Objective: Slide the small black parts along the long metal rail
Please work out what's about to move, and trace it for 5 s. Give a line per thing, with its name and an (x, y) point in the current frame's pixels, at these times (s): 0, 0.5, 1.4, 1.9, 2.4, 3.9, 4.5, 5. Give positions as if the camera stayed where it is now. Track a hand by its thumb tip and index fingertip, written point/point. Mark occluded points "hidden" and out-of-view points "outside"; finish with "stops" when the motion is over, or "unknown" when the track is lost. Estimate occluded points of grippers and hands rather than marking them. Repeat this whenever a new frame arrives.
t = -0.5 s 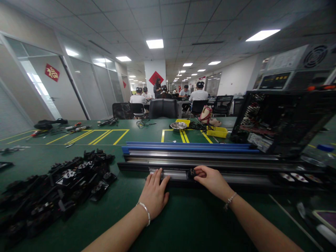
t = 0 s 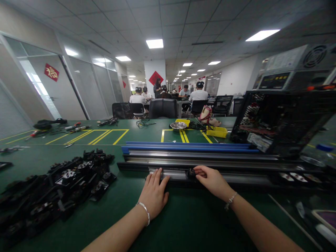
small black part with metal plate: (191, 173) (187, 174) (183, 173) (179, 174) (178, 173) (171, 173) (169, 173) (168, 173)
right hand: (197, 176)/(192, 171) (195, 179)/(190, 173) (193, 184)/(186, 174) (192, 182)/(183, 176) (191, 185)/(181, 179) (187, 189)/(176, 174) (186, 190)/(174, 174) (185, 191)/(172, 175)

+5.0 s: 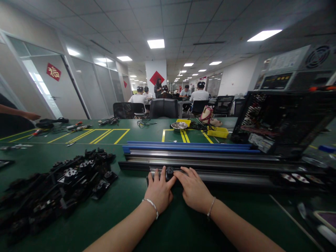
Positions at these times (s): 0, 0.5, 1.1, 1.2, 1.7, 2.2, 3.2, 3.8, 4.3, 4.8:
small black part with metal plate: (170, 172) (169, 171) (167, 170) (166, 170) (161, 170) (155, 169) (149, 169) (135, 168) (95, 163) hidden
left hand: (170, 192)/(176, 174) (170, 191)/(175, 174) (172, 191)/(173, 173) (172, 190)/(172, 173) (170, 188)/(167, 171) (164, 183)/(161, 170) (159, 180)/(155, 168) (147, 173)/(140, 167) (111, 158)/(100, 159) unknown

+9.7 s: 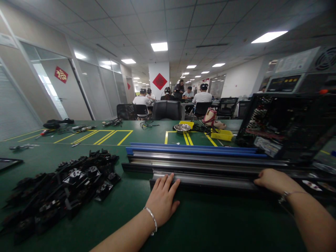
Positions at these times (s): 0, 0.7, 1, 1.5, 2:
small black part with metal plate: hidden hidden hidden (243, 181) (231, 180)
right hand: (256, 180)/(260, 184) (249, 180)/(253, 185) (240, 179)/(244, 182) (246, 187)/(240, 182) (235, 187)/(229, 184)

